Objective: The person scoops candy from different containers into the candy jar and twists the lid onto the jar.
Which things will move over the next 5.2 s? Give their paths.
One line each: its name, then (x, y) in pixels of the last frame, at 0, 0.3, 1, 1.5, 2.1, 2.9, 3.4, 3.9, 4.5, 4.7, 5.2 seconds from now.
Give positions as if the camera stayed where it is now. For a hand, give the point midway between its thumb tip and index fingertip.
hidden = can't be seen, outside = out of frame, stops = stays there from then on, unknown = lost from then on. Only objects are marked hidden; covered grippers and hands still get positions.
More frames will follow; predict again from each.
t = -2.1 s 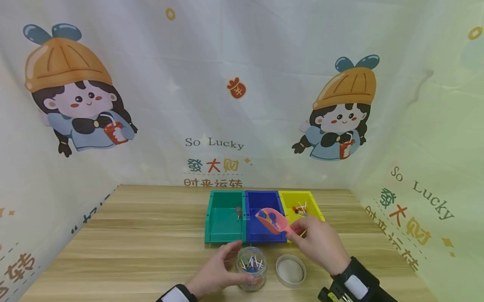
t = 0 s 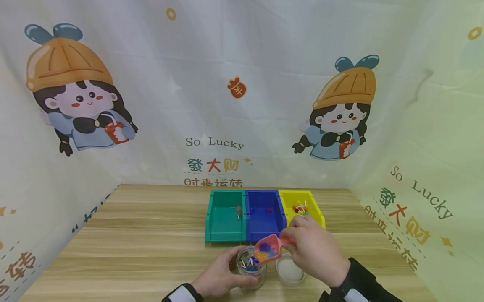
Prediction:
pink plastic scoop: (270, 247) (270, 246) (276, 244) (277, 244) (278, 239) (292, 216) (307, 212) (309, 222) (304, 224) (302, 221) (298, 212)
left hand: (250, 256) (249, 256) (249, 256) (245, 242) (229, 216) (205, 202) (203, 203) (205, 205) stops
right hand: (274, 239) (273, 238) (280, 236) (281, 236) (283, 233) (296, 217) (307, 212) (308, 218) (297, 220) (298, 218) (296, 212)

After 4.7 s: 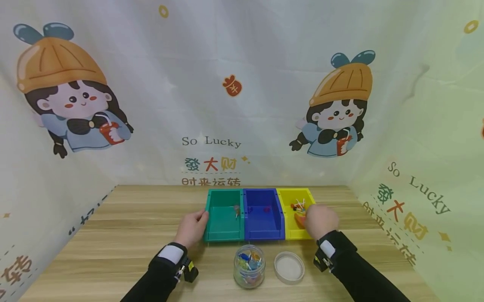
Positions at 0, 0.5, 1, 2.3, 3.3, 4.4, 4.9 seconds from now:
pink plastic scoop: (300, 219) (296, 210) (294, 207) (297, 208) (302, 203) (309, 204) (308, 201)
left hand: (204, 206) (204, 206) (205, 206) (205, 206) (204, 206) (204, 205) (215, 216)
right hand: (296, 216) (294, 210) (291, 211) (294, 214) (300, 215) (308, 213) (309, 208)

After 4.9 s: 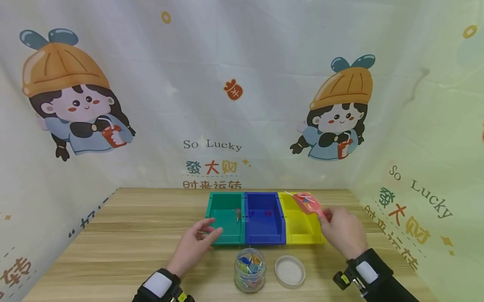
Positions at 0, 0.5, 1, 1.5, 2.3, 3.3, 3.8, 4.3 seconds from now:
pink plastic scoop: (309, 204) (302, 206) (295, 214) (290, 220) (279, 235) (270, 248) (273, 246) (280, 230)
left hand: (215, 218) (227, 234) (239, 251) (245, 255) stops
right hand: (310, 211) (305, 213) (301, 220) (296, 227) (289, 235) (276, 237) (279, 238) (288, 225)

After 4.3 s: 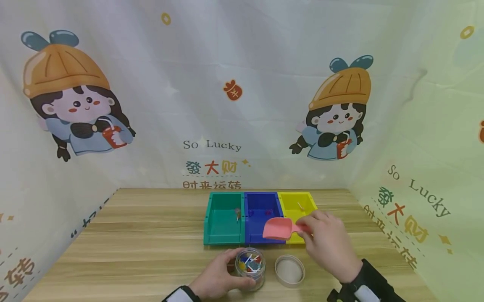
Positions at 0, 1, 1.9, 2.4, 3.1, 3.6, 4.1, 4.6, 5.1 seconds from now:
pink plastic scoop: (280, 229) (307, 219) (308, 227) stops
white round jar lid: (290, 271) (290, 271) (290, 271) (290, 271) (290, 271) (287, 268) (285, 251) (279, 242) (255, 251)
right hand: (287, 224) (308, 219) (308, 225) (305, 224) (276, 247) (273, 256) (270, 238) (263, 230) (250, 246)

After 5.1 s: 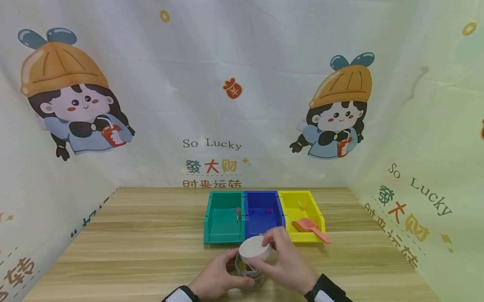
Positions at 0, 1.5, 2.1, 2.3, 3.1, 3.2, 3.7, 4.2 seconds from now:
white round jar lid: (255, 250) (249, 260) stops
right hand: (250, 245) (239, 256) (242, 259) stops

